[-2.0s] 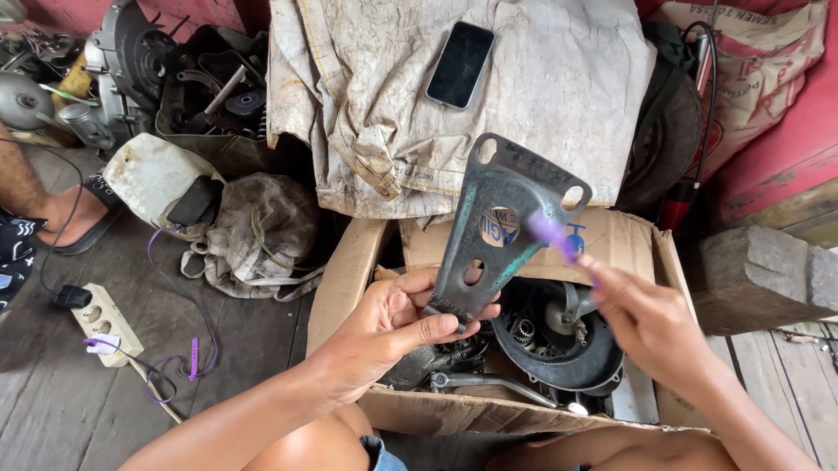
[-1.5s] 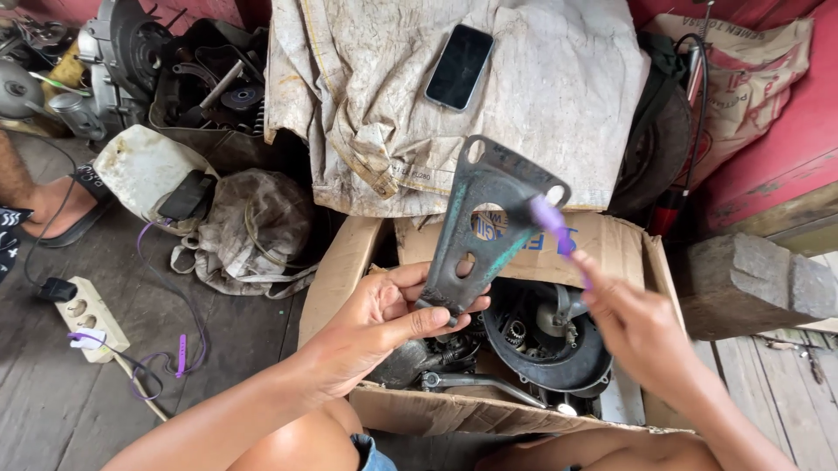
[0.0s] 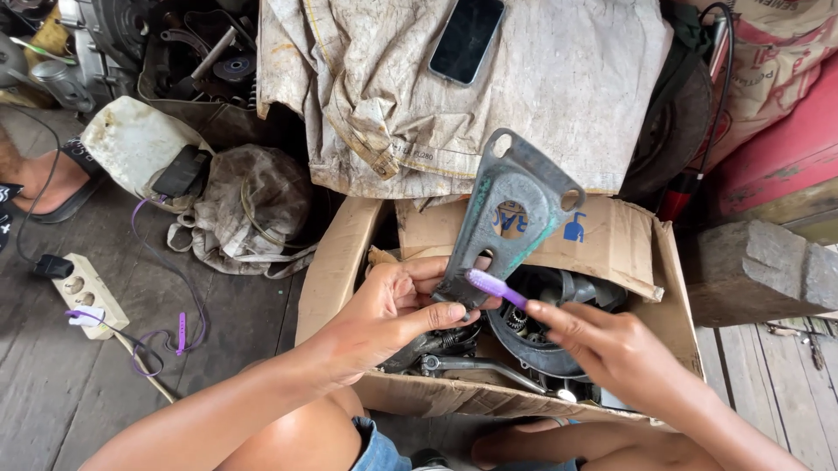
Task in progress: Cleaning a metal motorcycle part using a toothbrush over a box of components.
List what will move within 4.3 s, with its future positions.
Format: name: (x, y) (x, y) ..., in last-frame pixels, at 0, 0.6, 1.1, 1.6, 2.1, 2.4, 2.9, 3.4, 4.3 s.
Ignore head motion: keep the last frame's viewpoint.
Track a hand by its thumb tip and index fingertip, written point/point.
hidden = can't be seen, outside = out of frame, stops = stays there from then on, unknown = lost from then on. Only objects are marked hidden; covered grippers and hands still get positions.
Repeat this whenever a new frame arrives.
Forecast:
triangular metal bracket with holes: (511, 217) (517, 216) (510, 207) (514, 210) (525, 220) (528, 226) (533, 226) (533, 222) (511, 228)
purple toothbrush: (519, 300) (591, 230) (571, 241) (510, 314) (529, 283) (516, 305) (509, 309) (516, 298) (551, 242)
left hand: (463, 319)/(490, 273) (466, 320)/(495, 278) (459, 315)/(487, 275) (458, 320)/(491, 276) (463, 324)/(496, 279) (463, 329)/(494, 285) (461, 325)/(490, 290) (467, 328)/(499, 287) (460, 328)/(490, 283)
right hand: (561, 344)/(530, 305) (607, 287)/(601, 238) (588, 309)/(577, 256) (563, 353)/(518, 318) (569, 324)/(545, 284) (563, 352)/(525, 313) (549, 338)/(519, 293) (553, 322)/(517, 297) (576, 295)/(561, 249)

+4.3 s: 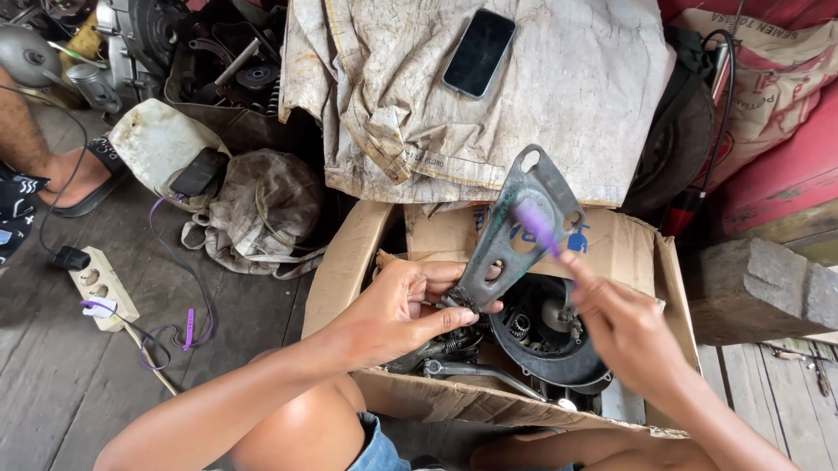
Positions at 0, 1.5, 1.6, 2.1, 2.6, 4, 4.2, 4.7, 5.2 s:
purple toothbrush: (555, 249) (505, 304) (523, 287) (571, 237) (521, 280) (536, 263) (520, 271) (492, 310) (512, 297)
right hand: (578, 302)/(565, 255) (542, 354)/(514, 308) (558, 338)/(534, 294) (586, 299)/(577, 241) (553, 337)/(529, 289) (565, 315)/(547, 271) (548, 328)/(530, 278) (540, 356)/(502, 312) (546, 345)/(522, 302)

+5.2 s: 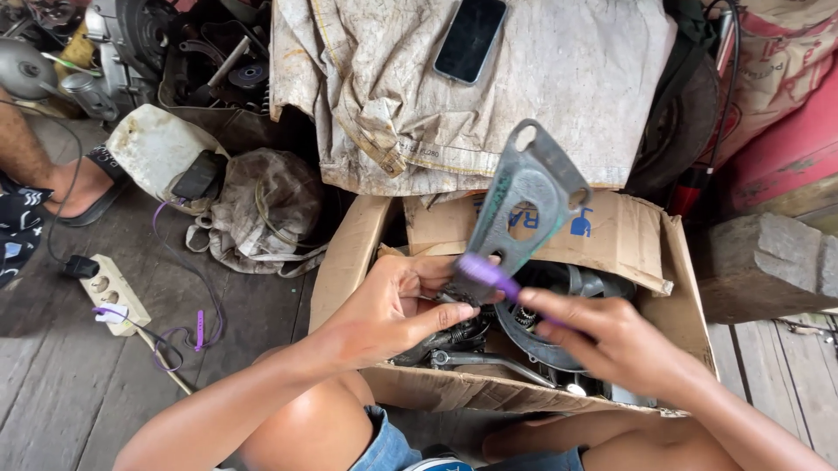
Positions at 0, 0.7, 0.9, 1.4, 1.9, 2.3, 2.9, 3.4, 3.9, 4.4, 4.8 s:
triangular metal bracket with holes: (522, 211) (542, 214) (551, 217) (565, 217) (564, 205) (567, 211) (565, 217) (560, 220) (541, 215) (541, 221) (543, 222)
purple toothbrush: (513, 289) (534, 292) (528, 301) (557, 306) (599, 300) (597, 300) (597, 290) (539, 325) (516, 314) (583, 237) (559, 256)
left hand: (465, 318)/(494, 281) (463, 327)/(494, 294) (464, 330)/(493, 293) (470, 335)/(507, 300) (468, 332)/(505, 279) (468, 331)/(509, 292) (472, 329)/(512, 288) (476, 332)/(509, 281) (473, 324)/(501, 282) (475, 326)/(508, 280) (474, 329)/(509, 282)
right hand: (550, 337)/(523, 294) (562, 337)/(540, 298) (553, 338)/(531, 302) (598, 325)/(564, 301) (628, 318)/(605, 302) (626, 318)/(601, 302) (620, 306)/(600, 287) (592, 349)/(551, 325) (565, 349)/(527, 319) (599, 300)/(584, 256) (593, 307)/(577, 270)

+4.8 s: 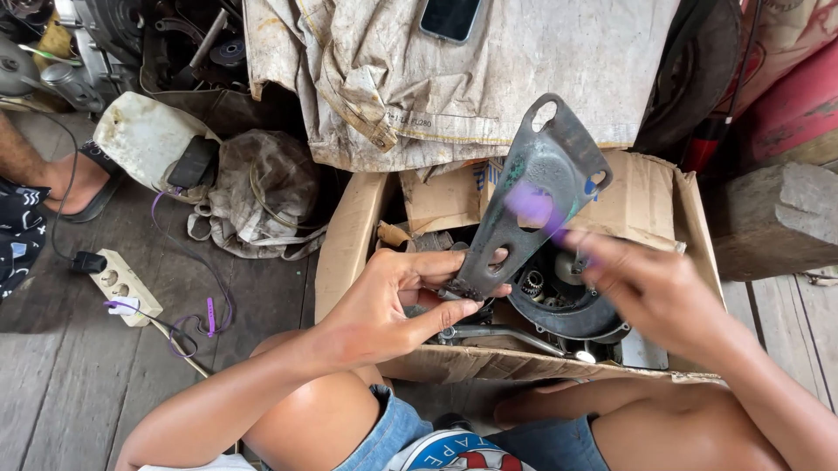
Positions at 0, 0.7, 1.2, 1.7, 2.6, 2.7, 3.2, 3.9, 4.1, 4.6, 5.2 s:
triangular metal bracket with holes: (534, 196) (526, 199) (533, 206) (526, 205) (519, 207) (510, 207) (511, 207) (514, 207) (510, 203) (520, 201) (511, 197)
purple toothbrush: (558, 229) (516, 282) (531, 259) (559, 213) (574, 189) (556, 198) (526, 249) (574, 187) (513, 259) (499, 291) (551, 264)
right hand: (596, 281)/(577, 243) (566, 322)/(524, 286) (580, 304)/(544, 260) (586, 274)/(570, 222) (591, 254)/(585, 189) (573, 276)/(559, 214) (560, 305)/(531, 254) (596, 249)/(580, 189) (547, 316)/(516, 262) (558, 338)/(510, 293) (582, 284)/(568, 237)

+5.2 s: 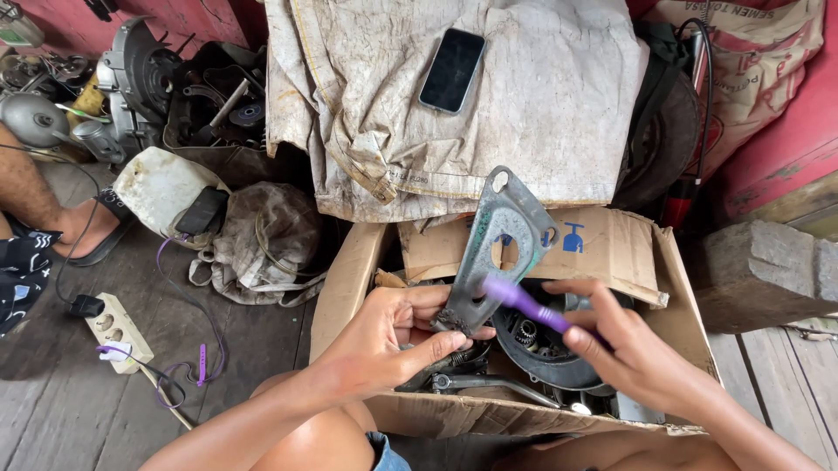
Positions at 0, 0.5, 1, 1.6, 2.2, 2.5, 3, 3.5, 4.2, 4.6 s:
purple toothbrush: (540, 311) (554, 253) (537, 263) (515, 287) (542, 251) (532, 261) (531, 262) (506, 309) (520, 270) (529, 260)
right hand: (568, 330)/(554, 286) (579, 293)/(575, 313) (561, 297)/(547, 317) (540, 310)/(541, 326) (560, 297)/(549, 330) (555, 295)/(544, 321) (553, 304)/(540, 324) (531, 336)/(522, 353) (545, 310)/(531, 329) (548, 305)/(538, 324)

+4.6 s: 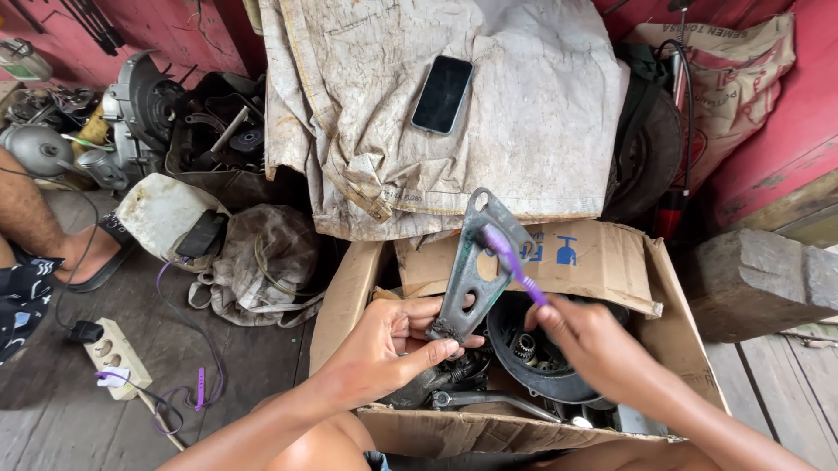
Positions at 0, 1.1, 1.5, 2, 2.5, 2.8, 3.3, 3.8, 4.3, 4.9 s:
purple toothbrush: (520, 273) (506, 293) (501, 298) (488, 344) (495, 335) (500, 331) (506, 312) (524, 279) (525, 275) (499, 328)
left hand: (451, 353)/(477, 321) (452, 355)/(478, 322) (450, 353)/(476, 320) (448, 355)/(466, 336) (455, 358)/(478, 317) (452, 358)/(476, 328) (454, 356)/(477, 326) (455, 358)/(481, 323) (454, 358)/(481, 317) (451, 356)/(473, 330)
right hand: (539, 317)/(531, 336) (528, 325)/(521, 347) (524, 332)/(519, 356) (519, 365)/(520, 389) (526, 355)/(523, 372) (530, 356)/(529, 376) (530, 338)/(525, 350) (550, 316)/(543, 336) (551, 315)/(543, 327) (526, 355)/(529, 365)

